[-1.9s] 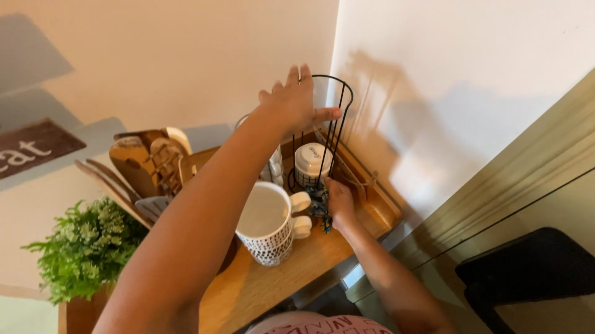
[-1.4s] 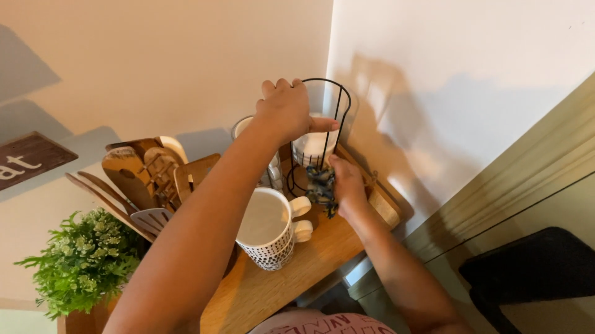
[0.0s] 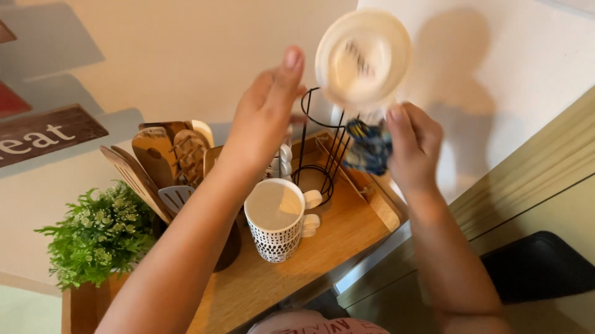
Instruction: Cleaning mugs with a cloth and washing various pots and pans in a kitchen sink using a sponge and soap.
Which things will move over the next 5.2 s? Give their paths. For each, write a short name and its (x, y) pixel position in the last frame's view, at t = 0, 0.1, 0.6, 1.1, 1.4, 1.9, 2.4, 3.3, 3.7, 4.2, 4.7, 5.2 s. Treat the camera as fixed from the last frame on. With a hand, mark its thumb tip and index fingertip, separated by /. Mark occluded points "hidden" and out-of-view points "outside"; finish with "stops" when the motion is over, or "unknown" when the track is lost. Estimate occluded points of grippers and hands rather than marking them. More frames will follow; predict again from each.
white mug with black grid pattern: (363, 61) (350, 92) (271, 224) (284, 246) (285, 234) (296, 249) (308, 261) (326, 282) outside outside outside (336, 319)
blue and yellow patterned cloth: (366, 147) (370, 170) (345, 226) (364, 271) (411, 208) (362, 233) (344, 261) (312, 313) (370, 329) (359, 297) outside (406, 295)
left hand: (289, 56)/(301, 74) (268, 84)/(321, 98) (237, 240)/(284, 200) (255, 252)/(294, 230) (273, 248)/(288, 212) (312, 322)/(275, 226) (316, 305)/(262, 230) (300, 304)/(305, 274) outside/(314, 292) outside/(318, 308) outside/(334, 319) outside/(352, 299)
right hand: (395, 110)/(399, 144) (397, 133)/(394, 165) (330, 265)/(326, 220) (362, 265)/(341, 237) (395, 252)/(422, 228) (373, 267)/(327, 226) (328, 276)/(336, 239) outside/(302, 321) (398, 310)/(389, 305) (378, 326)/(351, 294) outside/(331, 333) (408, 318)/(386, 309)

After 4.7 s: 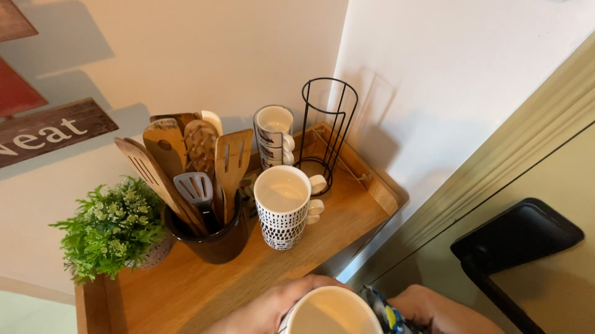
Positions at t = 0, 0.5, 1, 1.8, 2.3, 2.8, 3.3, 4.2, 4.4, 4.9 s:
white mug with black grid pattern: (331, 315) (348, 295) (366, 213) (337, 85) (331, 117) (320, 159) (316, 166) (309, 165) stops
white mug with thin black dashes: (282, 196) (282, 196) (282, 196) (282, 196) (282, 196) (282, 196) (282, 196) (282, 196) (271, 181) (271, 228)
blue and yellow patterned cloth: (387, 314) (409, 273) (437, 246) (366, 111) (355, 142) (342, 175) (339, 174) (280, 217) (286, 209) (308, 243)
black wire mug rack: (324, 135) (324, 135) (324, 135) (326, 147) (325, 145) (328, 138) (326, 134) stops
left hand: outside/(348, 291) outside/(365, 267) (307, 249)/(320, 120) (315, 120)/(311, 126) (317, 122)/(311, 117) (313, 122)/(312, 115) (310, 119)/(307, 112) (290, 247)/(239, 200) (294, 247)/(242, 200) (305, 278)/(273, 195)
right hand: (367, 322)/(344, 307) (413, 293)/(391, 288) (441, 215)/(402, 227) (358, 89)/(359, 97) (349, 118)/(353, 122) (335, 166)/(334, 167) (333, 175)/(334, 186) (295, 227)/(291, 219) (285, 222)/(290, 216) (301, 269)/(315, 259)

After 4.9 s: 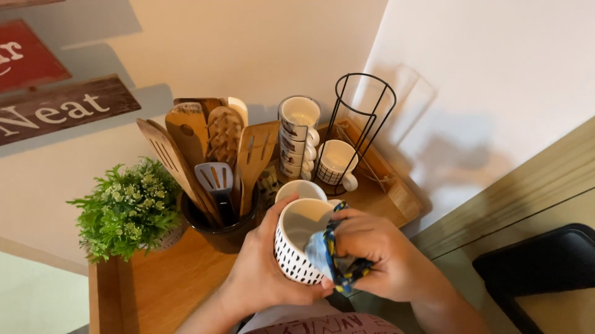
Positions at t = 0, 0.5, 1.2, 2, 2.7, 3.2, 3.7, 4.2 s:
white mug with thin black dashes: (305, 241) (313, 238) (318, 293) (393, 156) (368, 77) (363, 90) (345, 131) (341, 147)
blue and yellow patterned cloth: (335, 253) (307, 264) (379, 248) (472, 202) (401, 114) (387, 130) (367, 161) (356, 176)
left hand: (325, 286)/(296, 193) (310, 263)/(284, 209) outside/(311, 235) (266, 315)/(260, 181) (281, 288)/(282, 249) (291, 285)/(291, 251) (316, 271)/(314, 240) (326, 261)/(323, 237)
right hand: (327, 281)/(340, 270) (297, 318)/(301, 287) (398, 261)/(388, 270) (474, 169)/(447, 162) (410, 74)/(402, 92) (392, 101)/(386, 120) (370, 139)/(365, 150) (362, 157)/(354, 163)

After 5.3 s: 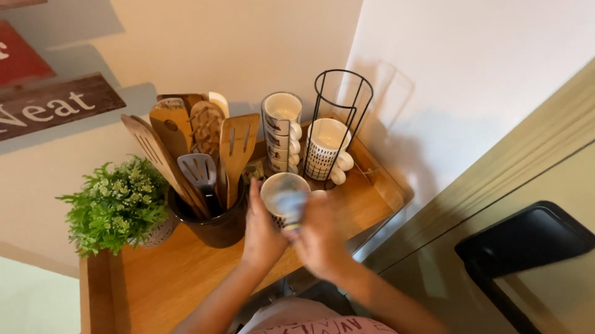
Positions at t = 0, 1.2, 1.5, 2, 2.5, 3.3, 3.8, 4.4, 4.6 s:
white mug with bold black dashes: (282, 195) (293, 213) (296, 221) (306, 224) (377, 67) (343, 86) (334, 123) stops
blue and yellow patterned cloth: (292, 207) (397, 174) (349, 203) (365, 257) (400, 133) (367, 125) (352, 156) (388, 152) (375, 181)
left hand: (299, 222)/(254, 179) (314, 243)/(266, 182) (319, 248)/(259, 191) (318, 268)/(278, 177) (335, 262)/(294, 165) (305, 249)/(273, 205) (305, 236)/(259, 198) (306, 235)/(258, 188) (305, 235)/(262, 189)
right hand: (292, 223)/(289, 206) (420, 184)/(393, 185) (341, 213)/(334, 220) (353, 241)/(340, 237) (412, 98)/(406, 107) (370, 91)/(367, 101) (359, 126)/(355, 133) (391, 155)/(373, 161) (343, 206)/(348, 184)

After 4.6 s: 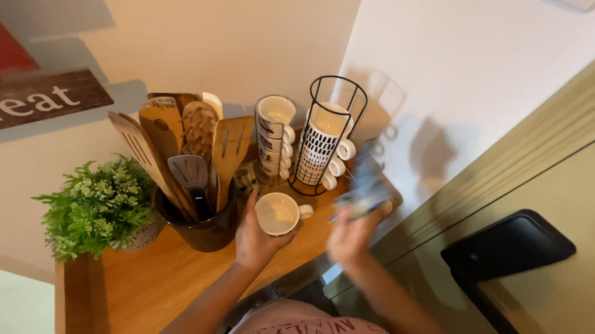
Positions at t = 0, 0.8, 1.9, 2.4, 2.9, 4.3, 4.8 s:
white mug with black geometric pattern: (277, 214) (277, 223) (278, 219) (317, 223) (301, 230) (336, 103) (334, 105)
blue and yellow patterned cloth: (366, 184) (299, 236) (305, 275) (368, 284) (356, 279) (354, 154) (343, 160)
left hand: (295, 236)/(253, 190) (306, 251)/(246, 197) (306, 252)/(229, 191) (332, 267)/(276, 169) (313, 273)/(275, 176) (232, 301)/(214, 264) (240, 300)/(227, 266)
right hand: (335, 207)/(340, 186) (289, 271)/(293, 252) (319, 225)/(293, 218) (361, 255)/(349, 232) (346, 244)/(355, 273) (356, 109)/(352, 126) (356, 109)/(353, 137)

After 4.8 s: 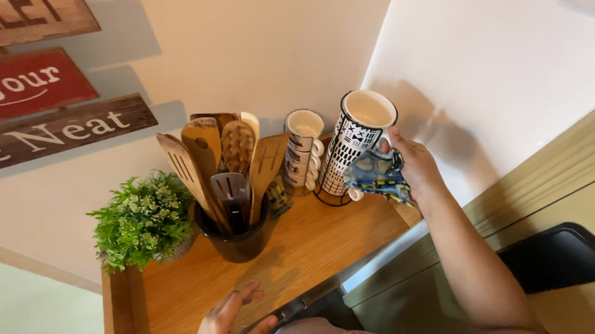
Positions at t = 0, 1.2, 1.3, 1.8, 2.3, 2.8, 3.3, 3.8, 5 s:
white mug with black grid pattern: (333, 186) (333, 186) (331, 180) (331, 171) stops
white mug with bold black dashes: (349, 153) (349, 153) (345, 146) (345, 137) stops
white mug with black geometric pattern: (365, 120) (361, 118) (360, 116) (357, 105) stops
blue and yellow patterned cloth: (377, 175) (344, 220) (342, 219) (345, 204) (389, 203) (388, 211) (428, 217) (337, 228) (164, 321)
black wire mug rack: (350, 153) (347, 148) (346, 146) (346, 135) stops
left hand: (276, 315)/(260, 280) (274, 311)/(262, 282) (273, 310)/(260, 281) (270, 298)/(259, 268) (262, 307)/(250, 277) (272, 311)/(260, 280) (277, 311)/(266, 285) (252, 314)/(245, 300) (118, 324)/(98, 308)
right hand: (391, 125)/(387, 152) (339, 192)/(342, 190) (337, 191)/(339, 191) (339, 178)/(339, 176) (380, 192)/(397, 192) (389, 177)/(398, 196) (408, 199)/(432, 181) (311, 248)/(319, 219) outside

